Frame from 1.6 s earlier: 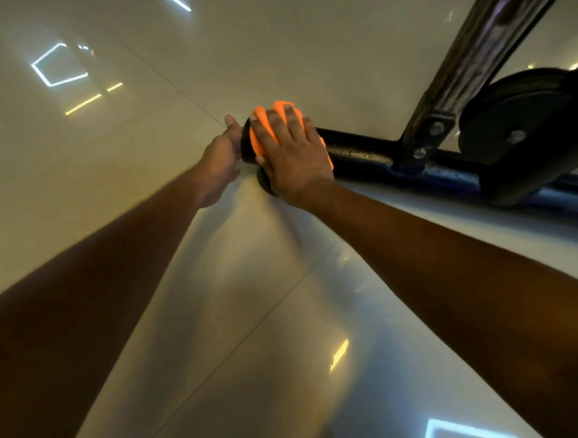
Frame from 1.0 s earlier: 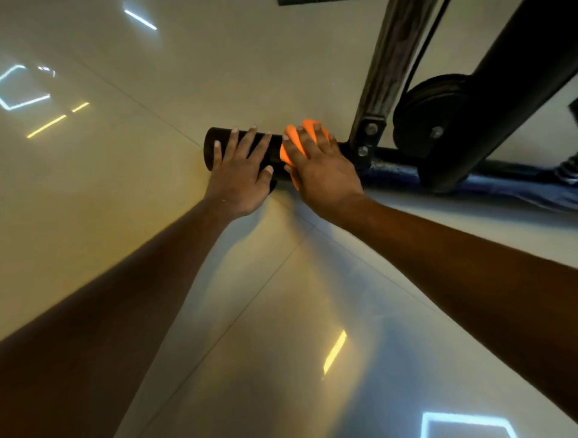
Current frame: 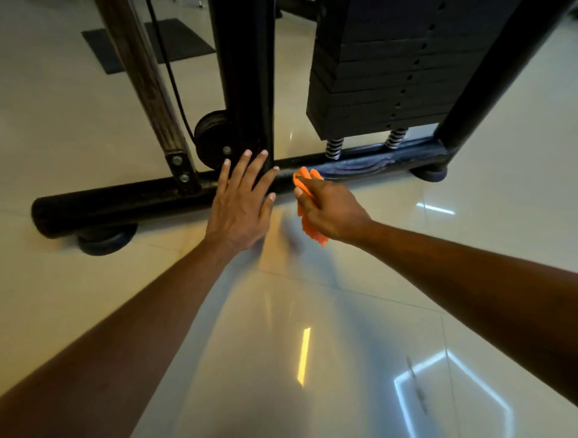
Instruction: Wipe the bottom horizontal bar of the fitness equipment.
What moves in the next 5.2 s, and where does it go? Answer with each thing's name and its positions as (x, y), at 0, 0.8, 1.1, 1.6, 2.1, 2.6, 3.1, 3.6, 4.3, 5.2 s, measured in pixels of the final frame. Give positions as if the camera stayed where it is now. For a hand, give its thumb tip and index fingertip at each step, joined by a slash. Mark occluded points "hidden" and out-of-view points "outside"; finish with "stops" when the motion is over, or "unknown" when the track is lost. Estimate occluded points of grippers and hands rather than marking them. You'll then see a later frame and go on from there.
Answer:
orange cleaning cloth: (310, 200) (311, 166) (316, 168) (316, 168) (338, 183) (357, 160) (361, 160) (375, 157) (368, 155) (361, 158)
left hand: (272, 194)/(273, 164) (266, 177)/(265, 146) (265, 177)/(264, 145) (266, 179)/(264, 146) (296, 203)/(304, 176) (322, 170)/(314, 151) (331, 170)/(319, 155) (327, 169)/(317, 156) (319, 163)/(317, 150) (313, 167)/(317, 149)
right hand: (298, 191)/(296, 178) (296, 172)/(300, 149) (301, 179)/(299, 154) (297, 177)/(300, 150) (331, 188)/(329, 168) (340, 170)/(348, 148) (347, 170)/(352, 146) (365, 167)/(370, 141) (350, 157)/(357, 143) (345, 161)/(354, 141)

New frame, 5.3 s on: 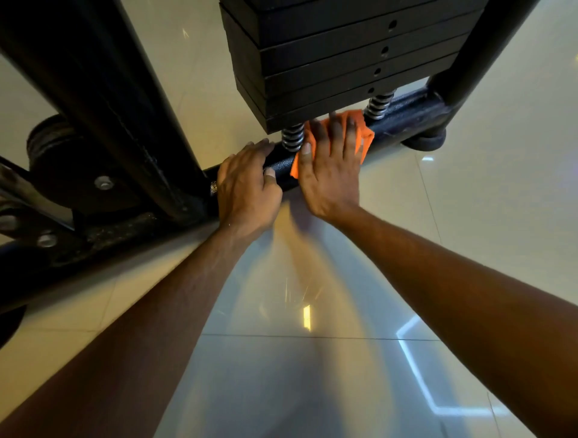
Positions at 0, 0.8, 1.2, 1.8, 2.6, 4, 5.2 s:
orange cleaning cloth: (333, 142) (349, 137) (372, 156) (427, 113) (433, 103) (419, 110) hidden
left hand: (266, 171)/(267, 141) (296, 174)/(272, 147) (337, 201)/(327, 163) (373, 133)/(352, 113) (376, 144)/(352, 116) (377, 143)/(353, 114) unknown
right hand: (310, 142)/(319, 118) (331, 151)/(329, 114) (367, 161)/(358, 133) (408, 125)/(417, 91) (407, 117)/(404, 90) (403, 118)/(399, 100) unknown

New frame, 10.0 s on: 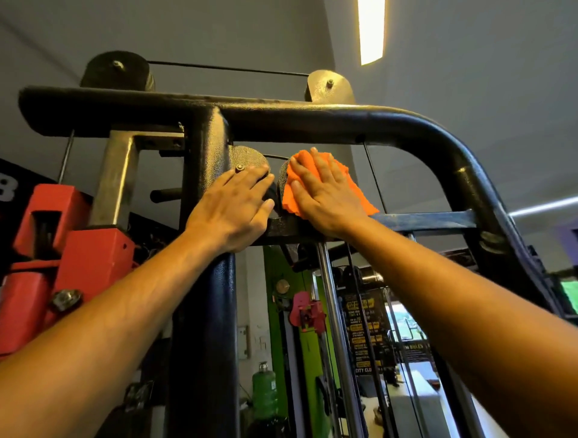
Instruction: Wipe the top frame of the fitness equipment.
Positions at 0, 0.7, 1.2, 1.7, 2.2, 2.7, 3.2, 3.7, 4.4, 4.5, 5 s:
orange cleaning cloth: (323, 184) (377, 229) (420, 234) (433, 217) (444, 214) (450, 222) (473, 220) (505, 207) (478, 176) (471, 169) (473, 175)
left hand: (272, 198)/(270, 169) (319, 233)/(316, 199) (365, 235)/(362, 205) (381, 235)/(374, 208) (389, 235)/(375, 207) (429, 235)/(411, 207) (452, 233)/(438, 204) (485, 171)/(459, 189) (446, 144)/(455, 181) (446, 144)/(458, 179) (453, 146)/(452, 177)
right hand: (293, 183)/(295, 155) (354, 240)/(350, 204) (410, 245)/(408, 208) (424, 222)/(422, 192) (436, 212)/(428, 199) (436, 231)/(432, 200) (468, 236)/(453, 204) (485, 211)/(488, 180) (466, 182)/(476, 149) (459, 176)/(471, 142) (464, 182)/(475, 148)

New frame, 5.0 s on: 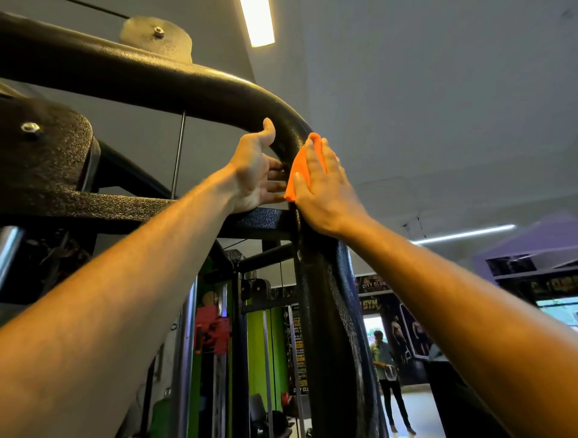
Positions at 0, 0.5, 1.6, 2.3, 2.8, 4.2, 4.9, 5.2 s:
orange cleaning cloth: (309, 168) (310, 176) (326, 250) (328, 315) (338, 357) (352, 413) outside outside
left hand: (274, 123)/(293, 171) (284, 125)/(298, 161) (267, 213)/(298, 251) (278, 236)/(306, 255) (290, 248)/(315, 267) (322, 349)/(320, 321) (333, 427)/(306, 378) outside/(318, 423)
right hand: (295, 175)/(313, 136) (297, 181)/(314, 144) (290, 268)/(331, 216) (311, 318)/(330, 267) (322, 369)/(349, 309) (338, 424)/(363, 360) outside outside

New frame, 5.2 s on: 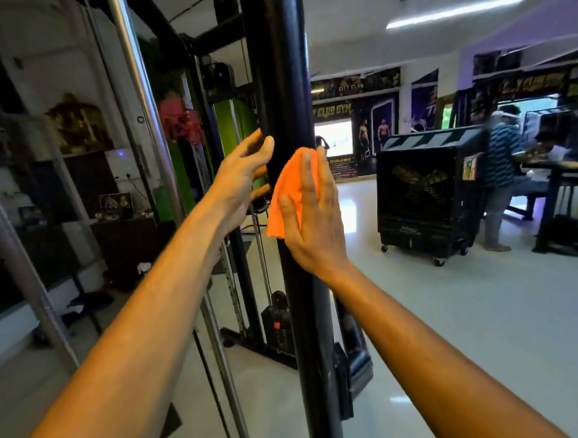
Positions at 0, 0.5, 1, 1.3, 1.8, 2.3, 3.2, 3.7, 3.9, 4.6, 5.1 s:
orange cleaning cloth: (297, 192) (302, 233) (312, 278) (311, 267) (308, 263) (313, 320) (327, 370) (335, 378) (340, 412) (338, 423) outside
left hand: (276, 141)/(266, 133) (281, 159)/(267, 146) (290, 205)/(279, 191) (294, 226)/(276, 208) (291, 256)/(275, 235) (294, 289)/(283, 268) (298, 328)/(286, 312) (306, 366)/(293, 352) (308, 374)/(294, 362) (313, 400)/(304, 383) (317, 421)/(309, 401)
right hand: (285, 194)/(310, 154) (289, 238)/(313, 201) (299, 284)/(325, 248) (302, 274)/(326, 242) (301, 266)/(327, 240) (301, 322)/(332, 295) (309, 389)/(334, 357) (312, 397)/(342, 367) (320, 437)/(344, 397) outside/(346, 412) outside/(342, 422)

